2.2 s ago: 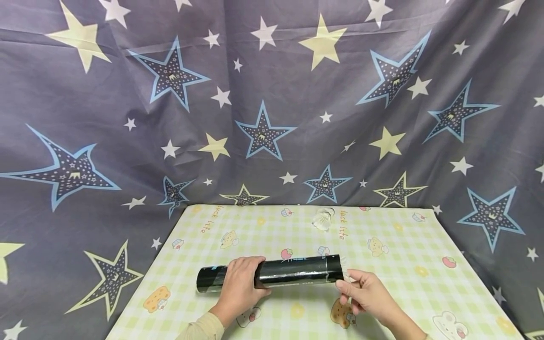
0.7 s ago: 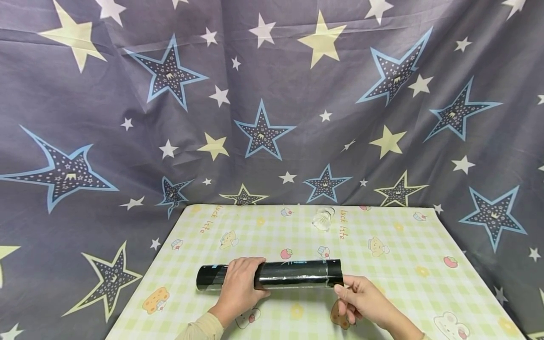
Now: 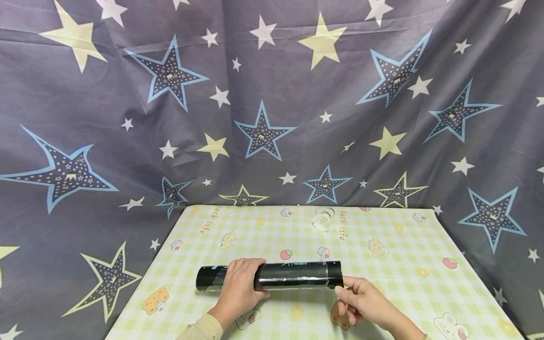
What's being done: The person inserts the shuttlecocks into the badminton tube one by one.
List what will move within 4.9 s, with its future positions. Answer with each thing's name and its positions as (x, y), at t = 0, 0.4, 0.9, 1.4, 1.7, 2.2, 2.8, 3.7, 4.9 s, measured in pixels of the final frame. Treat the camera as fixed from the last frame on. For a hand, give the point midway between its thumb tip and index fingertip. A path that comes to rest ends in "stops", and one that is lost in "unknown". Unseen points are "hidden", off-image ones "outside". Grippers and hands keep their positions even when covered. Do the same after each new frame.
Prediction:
white shuttlecock: (320, 222) (320, 222) (320, 222) (320, 222) (320, 222) (322, 225) (339, 235) (358, 263) (347, 272)
right hand: (322, 284) (339, 277) (349, 254) (332, 235) (320, 230) (320, 228) (338, 239) (359, 261) (332, 283)

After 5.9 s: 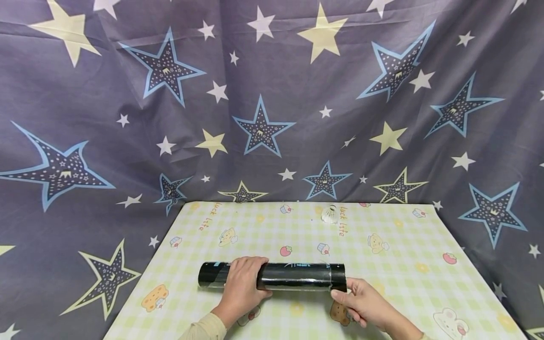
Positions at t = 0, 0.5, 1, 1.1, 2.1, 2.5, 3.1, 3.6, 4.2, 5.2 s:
white shuttlecock: (328, 214) (328, 214) (328, 214) (328, 214) (328, 214) (328, 215) (331, 217) (353, 238) (370, 268) (368, 271)
right hand: (321, 286) (319, 286) (342, 270) (346, 265) (331, 222) (325, 219) (329, 219) (353, 235) (371, 267) (366, 268)

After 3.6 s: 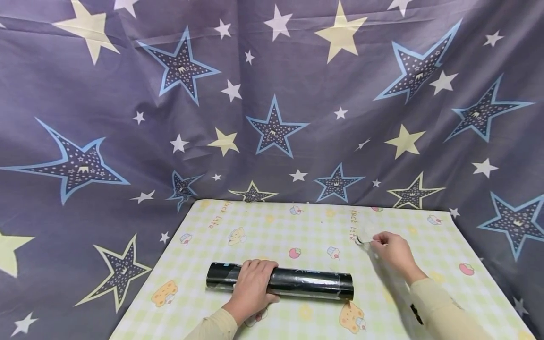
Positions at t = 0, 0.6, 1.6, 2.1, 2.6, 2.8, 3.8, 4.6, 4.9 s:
black badminton tube: (280, 281) (279, 281) (278, 279) (279, 273) (281, 272) (280, 270) (287, 273) (264, 255) (262, 245)
white shuttlecock: (366, 244) (384, 275) (382, 279) (370, 271) (364, 270) (360, 266) hidden hidden hidden
left hand: (273, 279) (273, 280) (273, 277) (273, 273) (274, 272) (273, 270) (278, 273) (261, 254) (259, 247)
right hand: (365, 240) (384, 273) (378, 274) (367, 268) (349, 279) (348, 277) (336, 291) (352, 269) (361, 263)

